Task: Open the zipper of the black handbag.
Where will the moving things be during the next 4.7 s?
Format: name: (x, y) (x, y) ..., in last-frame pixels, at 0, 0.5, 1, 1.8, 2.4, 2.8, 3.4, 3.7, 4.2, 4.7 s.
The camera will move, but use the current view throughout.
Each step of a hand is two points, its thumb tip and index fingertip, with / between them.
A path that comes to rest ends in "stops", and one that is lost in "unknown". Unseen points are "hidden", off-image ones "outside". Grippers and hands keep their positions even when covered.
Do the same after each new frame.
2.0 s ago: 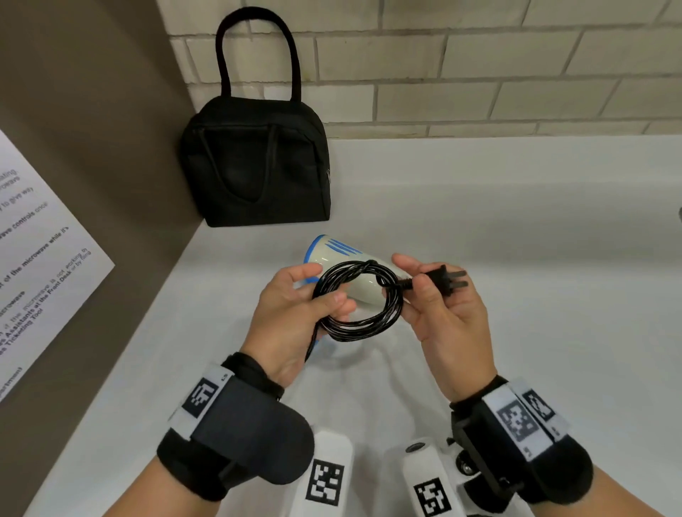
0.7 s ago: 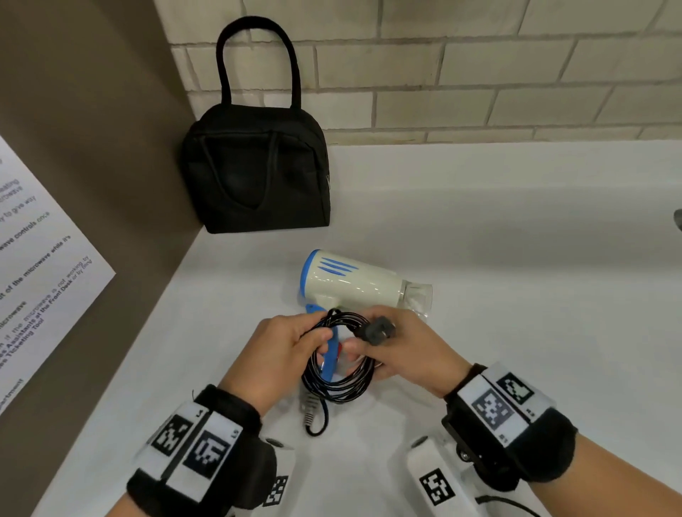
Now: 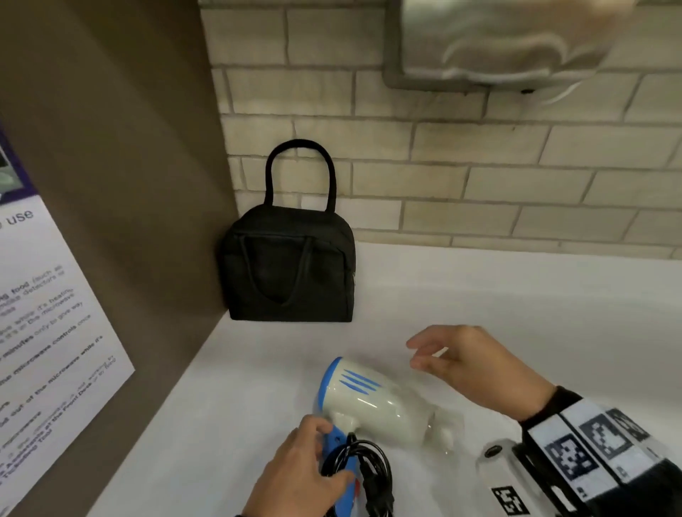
white and blue hair dryer with black cord: (368, 414) hidden hidden (335, 414) stops
black zippered handbag: (289, 263) (289, 263) (343, 306) (514, 441) (530, 489) (536, 477) (494, 440) (497, 443) (505, 447) (540, 488)

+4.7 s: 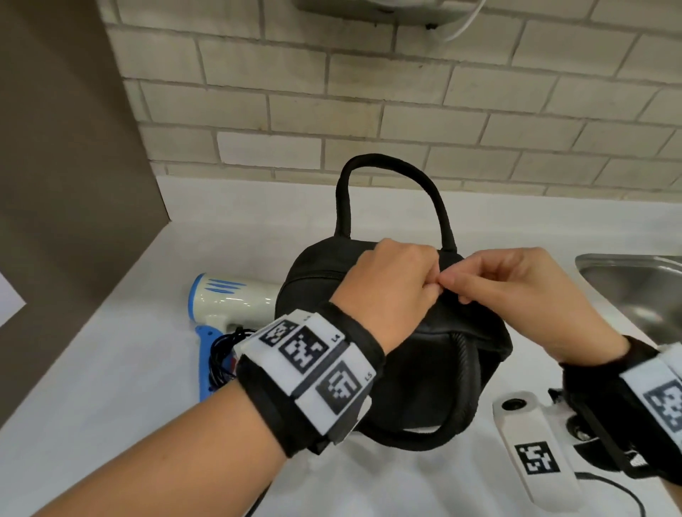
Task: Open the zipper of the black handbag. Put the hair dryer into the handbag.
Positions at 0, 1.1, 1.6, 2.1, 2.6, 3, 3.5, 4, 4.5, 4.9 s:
white and blue hair dryer with black cord: (232, 311) (232, 311) (232, 311) (232, 311) (232, 311) (232, 311) (237, 314) (237, 312) (211, 269) outside
black zippered handbag: (400, 346) (409, 331) (402, 334) (392, 335) (387, 330) (390, 327) (383, 332) (362, 334) (372, 339) (374, 332)
left hand: (444, 276)/(437, 280) (359, 253)/(341, 229) (278, 323)/(282, 314) (332, 273)/(359, 250) (309, 267)/(350, 216) (344, 273)/(365, 228) (253, 345)/(224, 328) (252, 354)/(225, 354) (212, 311)/(202, 309) (206, 125)/(177, 98)
right hand: (438, 272)/(438, 289) (463, 286)/(476, 296) (455, 311)/(447, 292) (423, 378)/(448, 346) (433, 416)/(431, 373) (443, 395)/(446, 363) (438, 354)/(416, 307) (451, 346)/(401, 271) (479, 325)/(429, 242) (427, 270)/(346, 129)

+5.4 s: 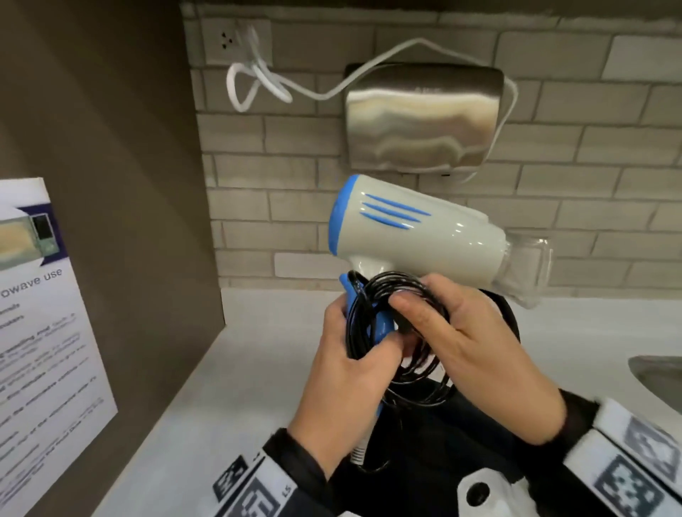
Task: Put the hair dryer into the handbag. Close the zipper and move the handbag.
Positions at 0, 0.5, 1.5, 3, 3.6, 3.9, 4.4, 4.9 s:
white and blue hair dryer with black cord: (413, 247) (453, 270) (509, 273) (380, 449) (376, 395) (376, 395) (376, 395) hidden
black zippered handbag: (437, 453) (437, 453) (434, 485) (416, 509) (414, 451) (416, 447) (401, 438) (407, 442)
left hand: (410, 326)/(391, 291) (424, 357)/(417, 312) (407, 497)/(404, 400) (349, 425)/(370, 382) (336, 386)/(364, 356) (353, 370)/(351, 352) (342, 393)/(320, 355) (364, 453)/(342, 359)
right hand: (382, 289)/(400, 321) (385, 314)/(362, 306) (453, 307)/(446, 304) (427, 512)/(424, 505) (463, 417)/(447, 377) (472, 403)/(463, 374) (478, 381)/(489, 396) (492, 424)/(491, 424)

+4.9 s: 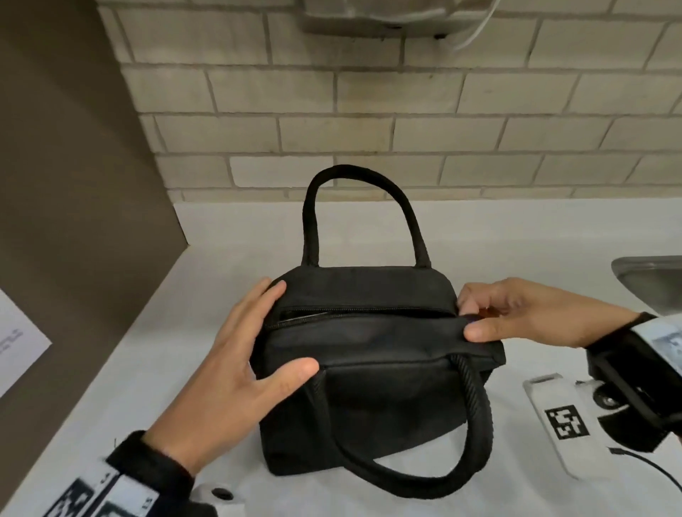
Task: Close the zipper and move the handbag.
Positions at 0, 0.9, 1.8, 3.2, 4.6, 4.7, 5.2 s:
black zippered handbag: (373, 365) (369, 361) (371, 360) (330, 378) (339, 369) (345, 365) (349, 355)
left hand: (310, 390)/(293, 275) (261, 385)/(267, 396) (258, 387)/(270, 388) (250, 288)/(236, 323) (262, 330)/(256, 333) (261, 328)/(254, 334) (418, 363)/(421, 337)
right hand: (474, 341)/(472, 338) (473, 302)/(452, 303) (469, 308)/(450, 309) (235, 322)/(259, 294) (366, 270)/(379, 285) (414, 269)/(431, 285) (434, 273)/(445, 290)

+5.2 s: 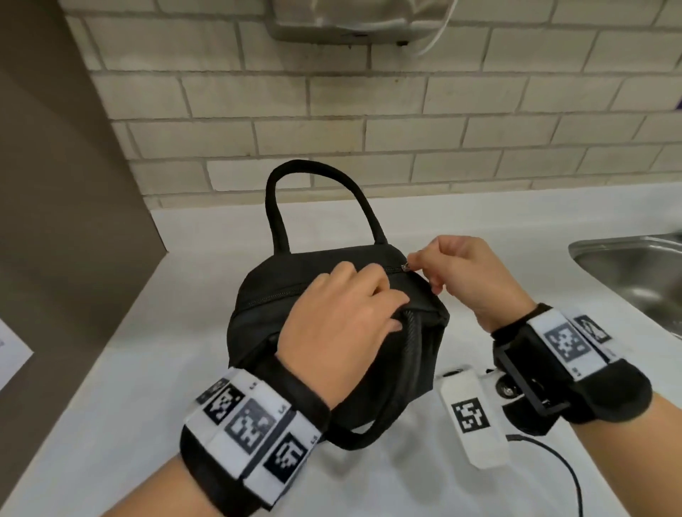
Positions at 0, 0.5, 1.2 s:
black zippered handbag: (336, 336) (336, 337) (348, 345)
left hand: (398, 335)/(400, 313) (381, 297)/(390, 295) (291, 365)/(297, 360)
right hand: (409, 257)/(419, 271) (446, 336)/(442, 342) (443, 332)/(448, 344)

